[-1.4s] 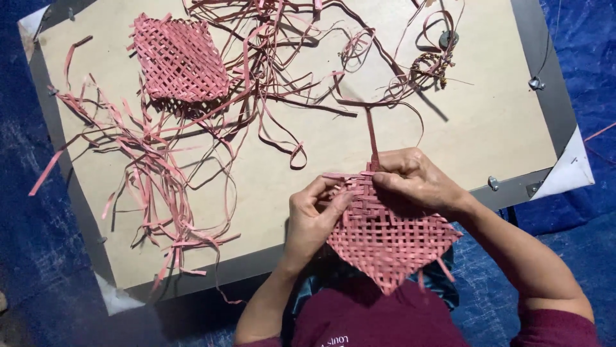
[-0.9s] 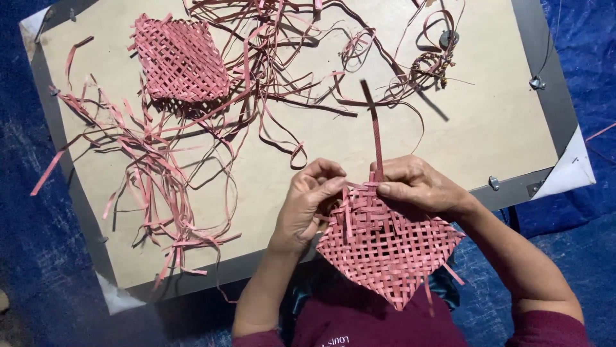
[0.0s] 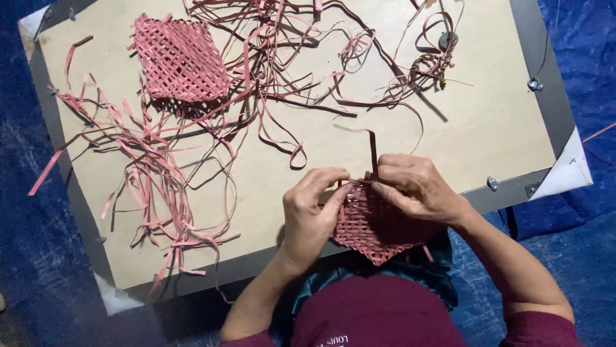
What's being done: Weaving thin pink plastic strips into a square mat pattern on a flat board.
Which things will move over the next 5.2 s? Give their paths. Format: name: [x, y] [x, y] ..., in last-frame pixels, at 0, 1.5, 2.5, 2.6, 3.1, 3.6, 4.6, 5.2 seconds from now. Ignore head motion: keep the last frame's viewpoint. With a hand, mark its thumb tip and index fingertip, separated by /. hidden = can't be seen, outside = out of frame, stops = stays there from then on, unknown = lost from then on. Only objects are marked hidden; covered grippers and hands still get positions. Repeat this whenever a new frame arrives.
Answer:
pink woven square mat: [380, 220] [396, 236] [410, 253] [409, 248] [415, 232] [411, 228] [405, 230] [399, 213]
left hand: [351, 187]/[352, 174] [361, 185]/[359, 189] [381, 196]/[377, 200] [380, 196]/[376, 201] [379, 195]/[380, 184] [380, 189]/[373, 191] [379, 188]/[378, 186] [365, 181]/[364, 179]
right hand: [372, 184]/[387, 195] [377, 202]/[351, 187] [382, 218]/[371, 207] [377, 217]/[370, 202] [385, 198]/[376, 193] [382, 187]/[369, 181] [379, 183]/[375, 180] [386, 159]/[371, 173]

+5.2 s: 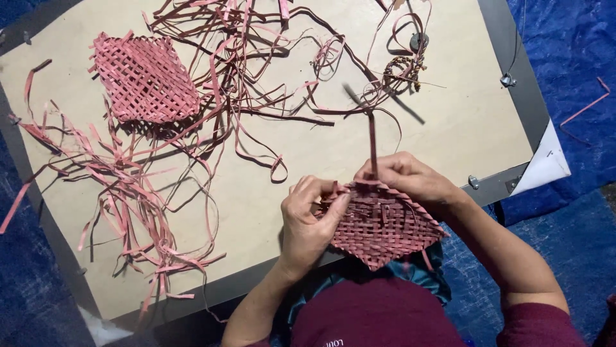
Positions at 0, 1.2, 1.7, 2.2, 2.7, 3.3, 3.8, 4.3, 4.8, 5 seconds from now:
pink woven square mat: [383, 225] [387, 241] [386, 240] [388, 243] [382, 240] [382, 235] [379, 225] [381, 228] [379, 227] [369, 221]
left hand: [346, 194]/[345, 192] [349, 195]/[358, 188] [357, 189]/[357, 199] [357, 190]/[359, 201] [351, 189]/[353, 200] [364, 200]/[360, 190] [356, 189]/[352, 174] [335, 184]/[337, 166] [339, 173]/[343, 169] [363, 186]/[341, 173]
right hand: [366, 170]/[352, 185] [363, 185]/[357, 176] [356, 190]/[349, 181] [358, 171]/[357, 173] [360, 192]/[358, 185] [372, 186]/[378, 190] [365, 172]/[366, 168] [359, 174]/[358, 164] [354, 179]/[357, 168] [359, 176]/[365, 176]

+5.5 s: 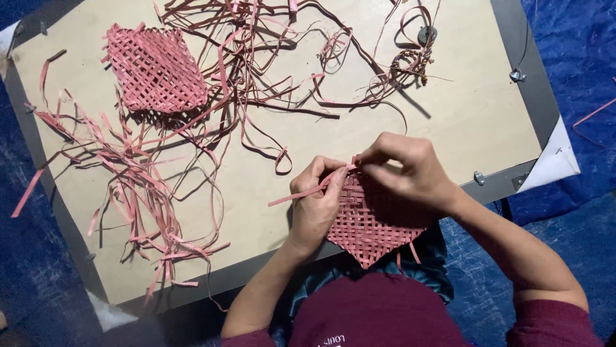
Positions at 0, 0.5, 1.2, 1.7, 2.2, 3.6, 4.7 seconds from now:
pink woven square mat: [371, 215] [375, 215] [371, 224] [374, 224] [375, 223] [385, 218] [383, 221]
left hand: [344, 167]/[345, 169] [350, 169]/[352, 169] [351, 170]/[353, 176] [358, 175]/[353, 177] [359, 170]/[318, 160] [353, 168]/[356, 176] [355, 174]/[352, 169]
right hand: [360, 167]/[358, 163] [359, 172]/[367, 178] [359, 183]/[362, 186] [363, 183]/[364, 183] [366, 180]/[365, 180] [378, 191]/[385, 193] [379, 171]/[357, 174]

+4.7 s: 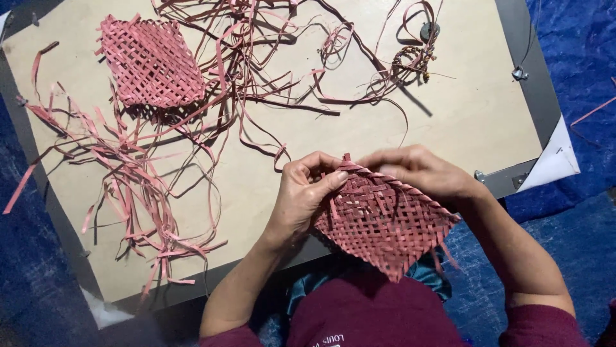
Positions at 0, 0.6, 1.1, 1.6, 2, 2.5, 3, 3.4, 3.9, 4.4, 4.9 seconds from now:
pink woven square mat: [383, 221] [395, 227] [332, 200] [343, 182] [348, 178] [306, 160] [314, 162] [316, 157] [292, 162] [307, 160] [307, 161]
left hand: [355, 173]/[351, 168] [364, 219]/[371, 217] [365, 272]/[368, 264] [308, 232]/[345, 236] [320, 216]/[326, 235] [307, 200]/[316, 178] [302, 214]/[323, 183] [322, 206]/[306, 231] [314, 212]/[303, 205] [312, 206]/[327, 201] [306, 200]/[316, 195]
right hand: [379, 170]/[356, 173] [379, 185]/[351, 168] [396, 261]/[379, 258] [367, 232]/[381, 243] [382, 224]/[388, 236] [374, 250]/[363, 250] [360, 242]/[352, 238] [365, 271]/[368, 255] [383, 247]/[381, 235] [368, 270]/[381, 252] [395, 259]/[367, 250]

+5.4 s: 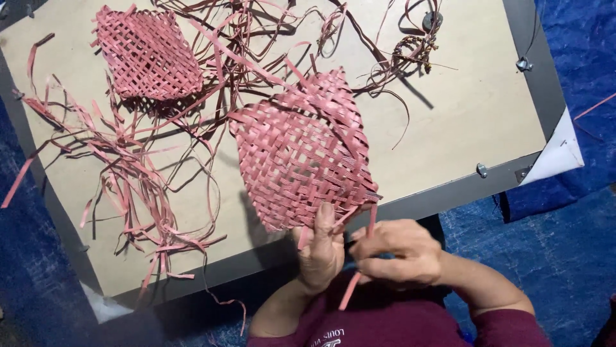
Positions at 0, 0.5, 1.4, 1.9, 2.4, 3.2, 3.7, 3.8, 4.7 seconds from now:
pink woven square mat: [304, 156] [296, 163] [290, 180] [289, 184] [306, 173] [309, 167] [300, 164] [298, 164] [330, 153]
left hand: [326, 208]/[322, 232] [329, 217]/[315, 234] [330, 222]/[329, 221] [334, 225]/[318, 222] [337, 217]/[313, 201] [333, 213]/[314, 194] [320, 213]/[296, 193] [323, 213]/[294, 193] [339, 207]/[323, 188]
right hand: [362, 273]/[361, 262] [387, 211]/[391, 220] [375, 205]/[381, 215] [376, 204]/[385, 218] [370, 204]/[381, 212] [374, 211]/[380, 215] [373, 218]/[378, 201] [371, 219]/[380, 200] [379, 199]/[388, 161]

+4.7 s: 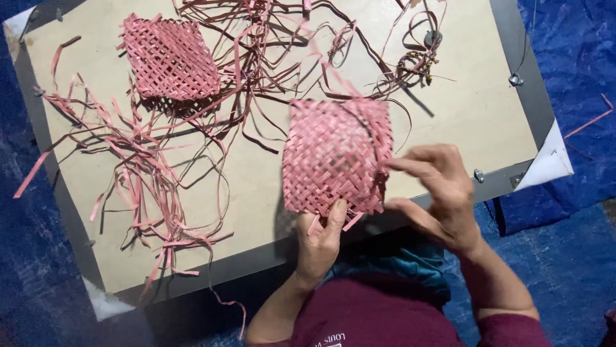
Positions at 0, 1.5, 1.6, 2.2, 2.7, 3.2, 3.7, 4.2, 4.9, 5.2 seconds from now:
pink woven square mat: [337, 157] [382, 212] [389, 219] [385, 247] [388, 262] [387, 272] [385, 224] [379, 222] [391, 239] [392, 240]
left hand: [344, 209]/[329, 191] [350, 222]/[376, 212] [366, 268]/[371, 245] [346, 186]/[353, 177] [368, 225]/[371, 216] [374, 227]/[372, 229] [366, 224]/[377, 193] [374, 209]/[380, 195] [362, 194]/[370, 195] [365, 196]/[371, 187]
right hand: [384, 198]/[393, 162] [426, 205]/[407, 197] [432, 194]/[427, 193] [389, 209]/[385, 218] [386, 222]/[381, 230] [388, 232]/[376, 235] [401, 208]/[393, 210] [388, 201]/[379, 198] [384, 198]/[375, 203] [385, 197]/[378, 205]

